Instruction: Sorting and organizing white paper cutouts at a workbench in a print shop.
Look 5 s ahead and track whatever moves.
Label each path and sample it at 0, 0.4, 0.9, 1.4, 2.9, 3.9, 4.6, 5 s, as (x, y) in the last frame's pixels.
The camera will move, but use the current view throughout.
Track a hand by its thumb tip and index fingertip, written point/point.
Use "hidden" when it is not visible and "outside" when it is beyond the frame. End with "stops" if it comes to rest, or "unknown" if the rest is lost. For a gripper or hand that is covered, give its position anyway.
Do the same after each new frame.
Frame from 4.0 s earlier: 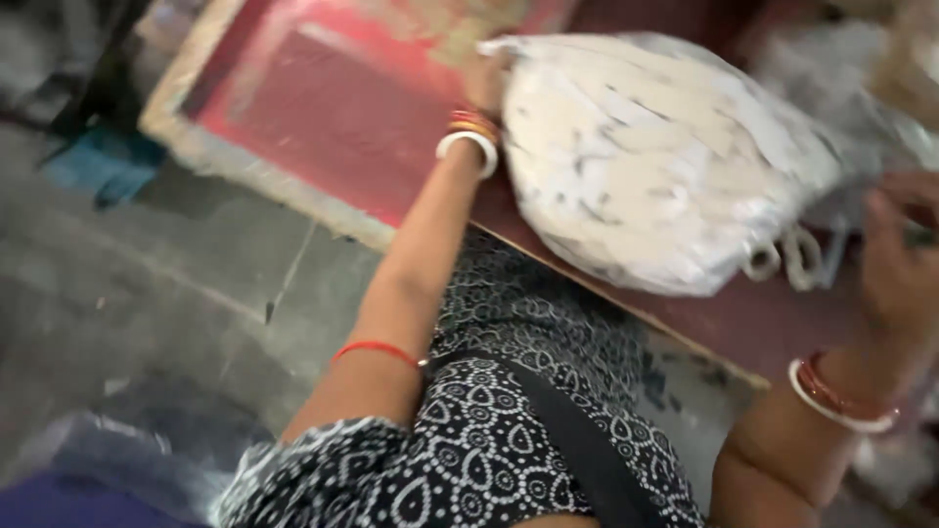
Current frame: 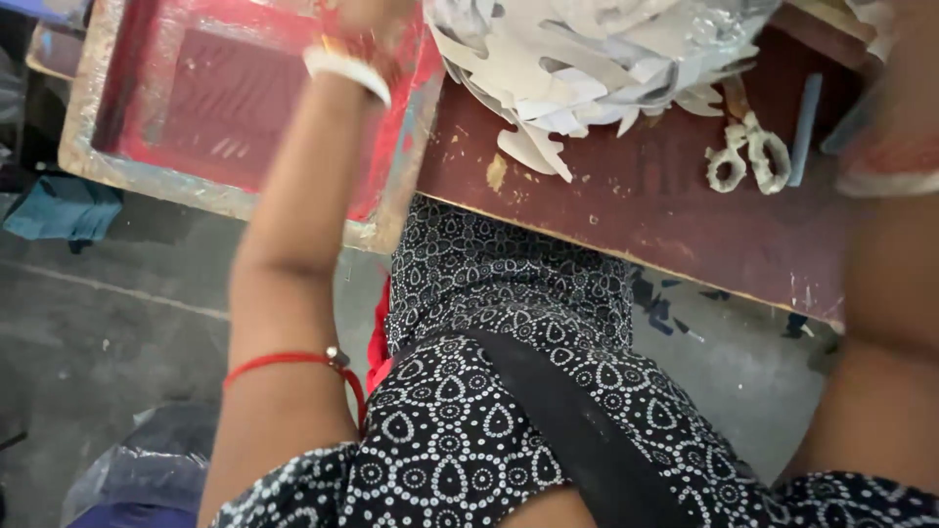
plastic bag of white cutouts: (587, 47) (645, 49) (644, 44) (688, 38) stops
scissors with cloth-wrapped handles: (744, 139) (744, 139) (744, 139) (744, 139) (744, 139) (820, 239) (813, 267) (813, 267)
paper cutout with long tail: hidden hidden hidden hidden (687, 164) (695, 158) (729, 138) (725, 137)
left hand: outside (533, 33)/(495, 11) (506, 180)/(505, 162) (509, 233)/(510, 222) (543, 226)/(551, 216) (566, 227)/(576, 221) (545, 223)/(552, 214) (543, 230)/(551, 222)
right hand: (694, 70)/outside (551, 112)/(559, 34) (554, 84)/(539, 42) unknown

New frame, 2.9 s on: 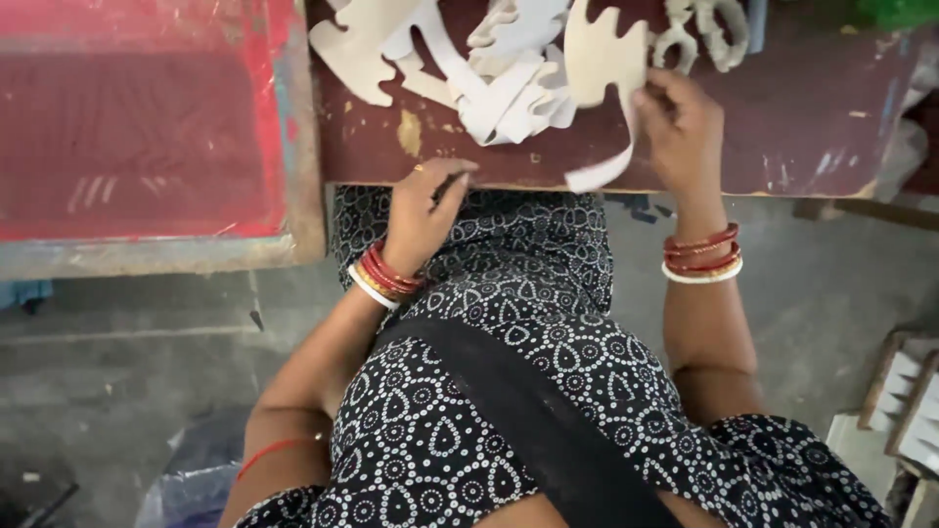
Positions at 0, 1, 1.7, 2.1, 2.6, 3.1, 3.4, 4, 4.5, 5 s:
scissors with cloth-wrapped handles: (701, 21) (784, 114) (783, 139) stops
bunch of cream paper cutouts: hidden hidden hidden hidden (411, 94) (426, 88) (424, 80) (341, 92) (342, 129) (405, 94)
paper cutout with long tail: (609, 66) (617, 56) (661, 15) (654, 16) (646, 17) stops
paper cutout with long tail: hidden hidden hidden hidden hidden hidden (475, 63) (412, 96) (432, 74) (456, 69)
left hand: (461, 179)/(468, 166) (488, 174)/(496, 165) (465, 174)/(470, 161) (465, 182)/(472, 171) (425, 137)/(440, 130) (432, 139)/(443, 123) (430, 122)/(434, 103) (374, 122)/(402, 126) (385, 131)/(402, 121) (438, 127)/(445, 117)
right hand: (643, 91)/(649, 79) (777, 135)/(793, 100) (685, 66)/(679, 35) (570, 11)/outside (438, 152)/(434, 119) (448, 150)/(442, 115) (518, 77)/(513, 55) (430, 152)/(427, 138) (452, 109)/(454, 89) (454, 130)/(453, 122)

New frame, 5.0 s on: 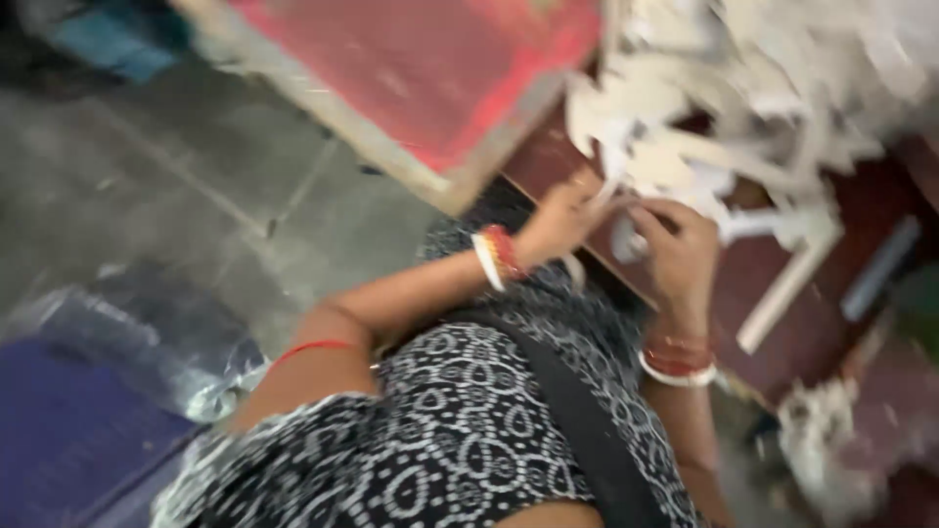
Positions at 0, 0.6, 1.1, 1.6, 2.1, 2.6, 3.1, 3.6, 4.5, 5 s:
bunch of cream paper cutouts: (613, 164) (622, 168) (592, 161) (578, 131) (585, 132) stops
paper cutout with long tail: (672, 176) (793, 235) (805, 236) (805, 236) (805, 236) hidden hidden hidden hidden hidden
paper cutout with long tail: (685, 160) (685, 160) (685, 160) (686, 161) (828, 268) (822, 248) (856, 247) (872, 243) (917, 253) (917, 253)
paper cutout with long tail: hidden hidden hidden hidden hidden hidden hidden hidden (799, 219) (825, 225)
left hand: (620, 202)/(625, 199) (607, 199)/(629, 204) (582, 196)/(601, 207) (577, 158)/(570, 187) (587, 162)/(598, 179) (589, 174)/(598, 186) stops
right hand: (635, 213)/(636, 207) (800, 265)/(817, 267) (606, 211)/(605, 206) (697, 163)/(719, 151) (818, 274)/(836, 265) (775, 285)/(796, 295) (777, 285)/(809, 268) (791, 290)/(806, 282) (744, 255)/(749, 235) (812, 250)/(818, 236)

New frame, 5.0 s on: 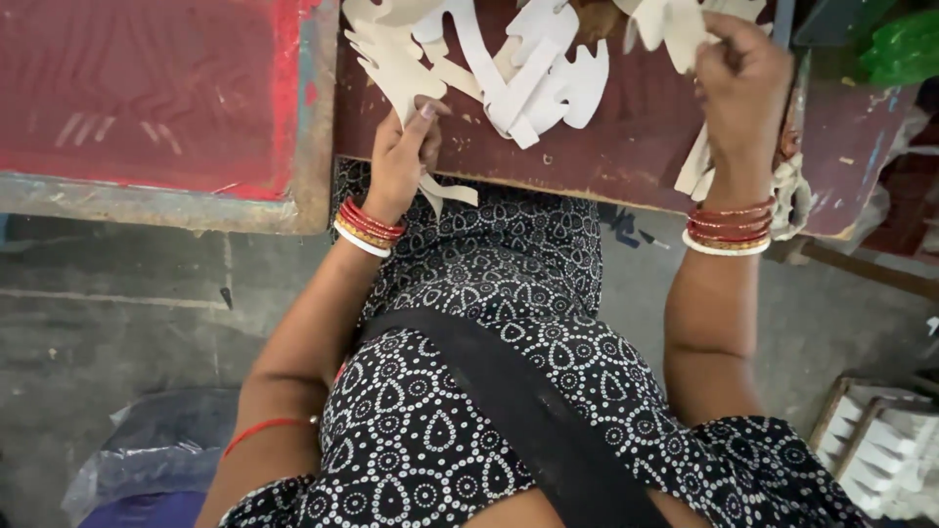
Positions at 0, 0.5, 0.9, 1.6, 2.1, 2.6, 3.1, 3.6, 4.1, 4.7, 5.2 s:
bunch of cream paper cutouts: (396, 66) (407, 71) (477, 93) (513, 112) (352, 50) (352, 48) (349, 62) (345, 72) (377, 80) (399, 79) (357, 64)
paper cutout with long tail: (675, 26) (647, 52) (530, 151) (555, 94) (695, 34) (691, 31) (701, 33) (701, 33) (701, 33) (701, 33) hidden
paper cutout with long tail: hidden hidden hidden hidden hidden hidden (435, 31) (527, 75) (449, 86) (469, 7) (721, 32)
left hand: (425, 110)/(444, 116) (439, 115)/(460, 131) (502, 139)/(504, 141) (520, 156)/(517, 139) (402, 104)/(405, 94) (389, 101)/(400, 99) (376, 106)/(398, 108) (377, 107)/(403, 113) (392, 115)/(415, 129) (405, 119)/(422, 142) (369, 98)/(388, 117)
right hand: (687, 54)/(686, 34) (659, 112)/(650, 86) (579, 176)/(558, 161) (571, 152)/(566, 139) (727, 48)/(734, 14) (667, 72)/(719, 12) (437, 42)/(451, 15) (551, 74)/(558, 57) (447, 116)/(436, 104) (495, 16)/outside (735, 76)/(762, 31)

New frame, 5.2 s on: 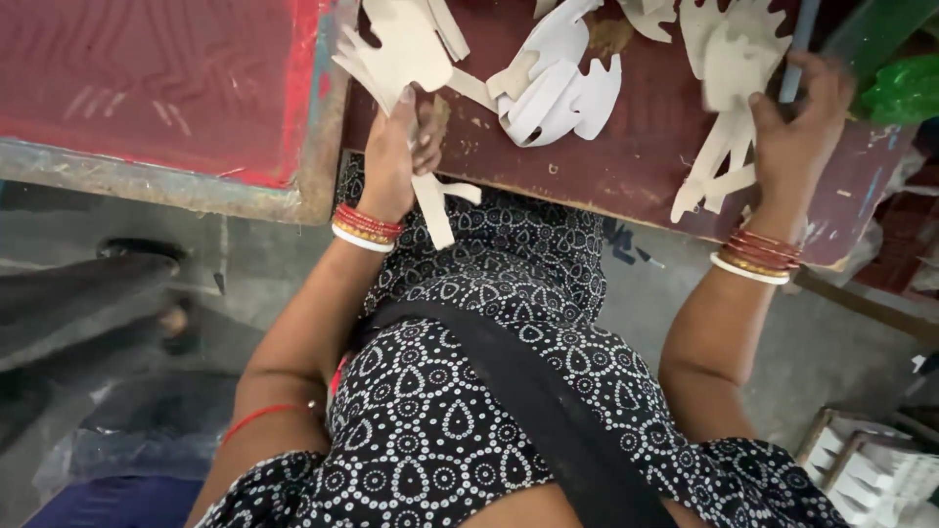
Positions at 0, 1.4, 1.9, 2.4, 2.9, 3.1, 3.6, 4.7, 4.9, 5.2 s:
bunch of cream paper cutouts: (399, 59) (395, 66) (400, 65) (403, 64) (406, 68) (403, 60) (396, 58) (417, 47) (416, 37) (416, 23)
paper cutout with long tail: (555, 97) (601, 119) (590, 115) (579, 106) (581, 112) (629, 93) (713, 41) hidden hidden hidden
left hand: (407, 92)/(423, 113) (411, 92)/(429, 116) (415, 94)/(433, 117) (420, 94)/(436, 118) (419, 96)/(437, 119) (418, 96)/(436, 118) (423, 98)/(437, 120) (458, 119)/(458, 94) (462, 121)/(465, 95) (468, 130)/(470, 103)
right hand: (753, 99)/(782, 59) (615, 183)/(627, 154) (612, 170)/(604, 152) (615, 156)/(602, 130) (598, 166)/(615, 151) (637, 150)/(647, 143) (760, 79)/(778, 39) (365, 273)/(264, 259) (395, 328)/(214, 365) (387, 301)/(198, 288)

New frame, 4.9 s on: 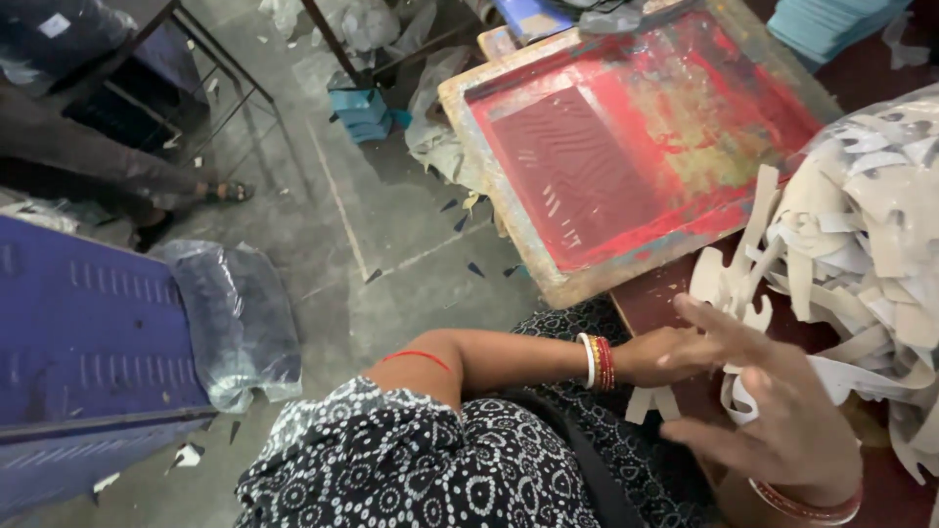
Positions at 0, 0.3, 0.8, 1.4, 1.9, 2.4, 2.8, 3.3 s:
bunch of cream paper cutouts: (734, 301) (735, 294) (745, 305) (716, 339) (738, 334) (741, 332) stops
right hand: (664, 419)/(732, 351) (643, 400)/(681, 308) (649, 399)/(672, 286) (668, 453)/(766, 337) (785, 492)/(778, 456) (757, 398)/(760, 374) (765, 430)/(770, 398) (813, 427)/(802, 405)

